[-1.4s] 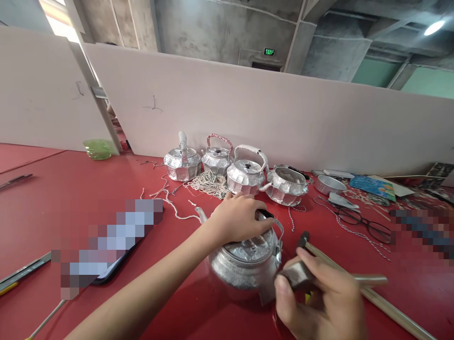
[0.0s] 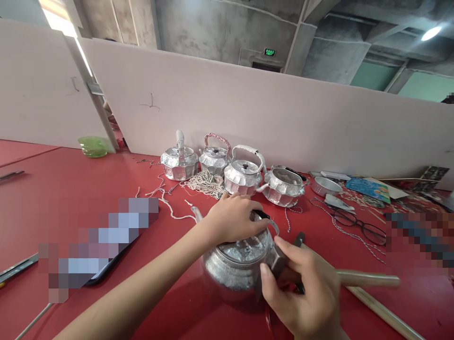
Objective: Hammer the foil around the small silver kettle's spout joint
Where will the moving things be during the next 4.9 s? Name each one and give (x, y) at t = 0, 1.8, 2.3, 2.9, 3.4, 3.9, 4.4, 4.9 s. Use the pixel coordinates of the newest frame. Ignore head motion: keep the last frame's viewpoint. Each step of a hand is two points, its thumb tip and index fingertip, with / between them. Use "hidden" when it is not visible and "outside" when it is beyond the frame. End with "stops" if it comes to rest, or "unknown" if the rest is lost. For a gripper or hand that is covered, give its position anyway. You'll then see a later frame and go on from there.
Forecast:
steel-headed hammer with wooden handle: (282, 268) hidden (281, 274) (297, 276) (297, 273) (279, 272) (285, 276) (295, 283)

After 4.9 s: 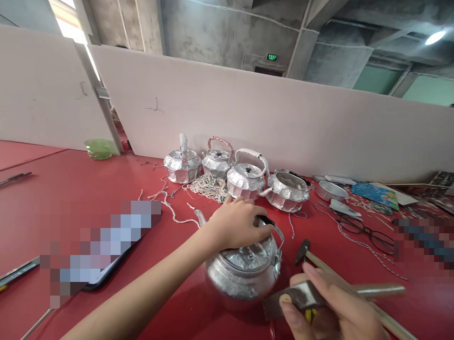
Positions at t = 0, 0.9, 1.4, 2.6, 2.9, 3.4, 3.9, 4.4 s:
steel-headed hammer with wooden handle: (302, 296) (285, 287) (290, 293) (286, 285) (285, 290) (289, 287) (292, 283) (290, 283)
right hand: (281, 287)/(291, 264) (279, 286)/(290, 265) (277, 286)/(284, 264) (297, 292)/(298, 275) (290, 294)/(291, 270) unknown

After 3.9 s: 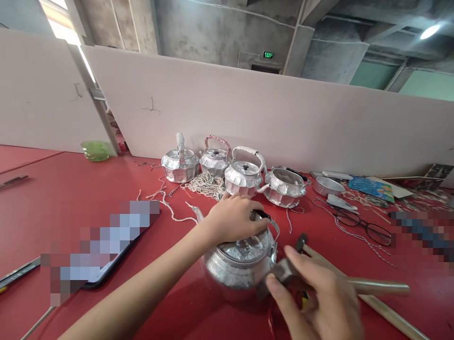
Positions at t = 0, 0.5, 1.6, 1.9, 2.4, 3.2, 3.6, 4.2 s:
right hand: (287, 285)/(292, 264) (276, 279)/(286, 252) (276, 273)/(289, 246) (276, 275)/(288, 248) (277, 275)/(292, 248) (277, 274)/(296, 248) (277, 274)/(291, 247) (277, 276)/(291, 250)

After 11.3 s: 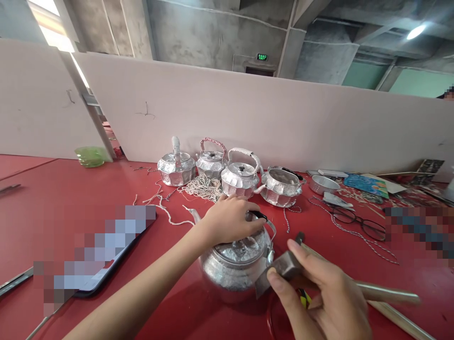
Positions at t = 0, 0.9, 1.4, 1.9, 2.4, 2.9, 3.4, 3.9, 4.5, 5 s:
steel-headed hammer with wooden handle: (287, 267) (274, 261) (350, 242) (288, 255) (279, 268) (277, 275) (279, 283) (276, 276) (277, 281) (284, 290)
right hand: (273, 267)/(282, 240) (270, 264)/(277, 239) (343, 246)/(357, 209) (277, 261)/(286, 229) (272, 272)/(278, 247) (272, 274)/(277, 254) (271, 277)/(278, 259) (272, 276)/(278, 262) (269, 278)/(274, 269) (273, 279)/(278, 268)

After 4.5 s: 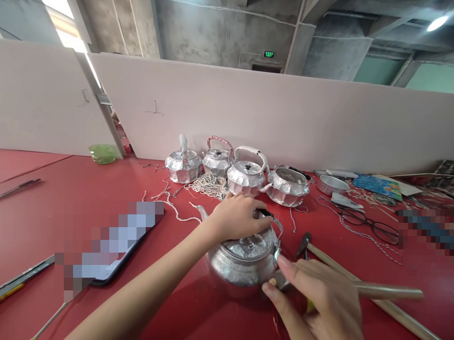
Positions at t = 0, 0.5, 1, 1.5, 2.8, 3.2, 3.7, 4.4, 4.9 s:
round silver kettle with black-grip handle: (243, 257) (242, 258) (242, 258) (240, 257) hidden (253, 273) (253, 274) (252, 274) (247, 266)
steel-headed hammer with wooden handle: (285, 280) (293, 289) (286, 280) (304, 278) (327, 278) (328, 284) (329, 291) (318, 274) (310, 269)
left hand: (272, 219)/(268, 213) (272, 219)/(268, 213) (272, 219)/(268, 214) (257, 274)/(268, 204) unknown
right hand: (277, 277)/(283, 268) (281, 278)/(287, 267) (282, 275)/(290, 261) (296, 278)/(323, 256) (331, 261)/(336, 247) (324, 257)/(327, 243) (322, 267)/(324, 249) (317, 260)/(324, 248) (308, 252)/(309, 242)

